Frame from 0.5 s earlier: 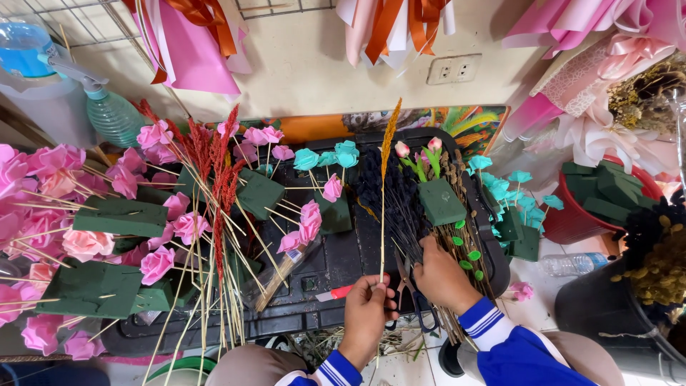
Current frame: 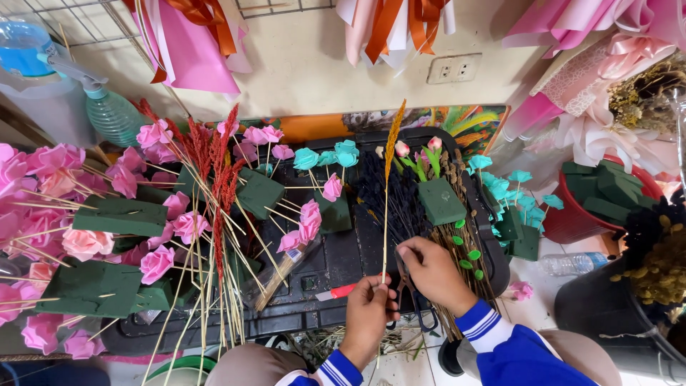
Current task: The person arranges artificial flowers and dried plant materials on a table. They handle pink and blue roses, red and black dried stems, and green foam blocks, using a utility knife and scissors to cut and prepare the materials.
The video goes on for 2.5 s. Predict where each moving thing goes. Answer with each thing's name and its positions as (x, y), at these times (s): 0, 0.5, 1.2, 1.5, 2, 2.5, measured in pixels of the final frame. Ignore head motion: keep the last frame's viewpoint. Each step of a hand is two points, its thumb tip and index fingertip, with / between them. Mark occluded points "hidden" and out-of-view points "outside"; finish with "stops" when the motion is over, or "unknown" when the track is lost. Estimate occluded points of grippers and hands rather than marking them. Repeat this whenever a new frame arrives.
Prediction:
yellow dried wheat stem: (386, 193) (414, 204) (384, 220) (378, 218) stops
green foam block with pink tulips: (441, 199) (441, 199) (441, 199) (436, 194) (446, 185) (489, 173)
left hand: (383, 285)/(391, 281) (396, 296)/(402, 292) (378, 279)/(382, 275) (378, 277)/(381, 272) stops
right hand: (404, 249)/(396, 250) (401, 246)/(398, 255) (432, 239)/(428, 237) (425, 213)/(458, 178) (437, 204)/(468, 173) (485, 182)/(494, 175)

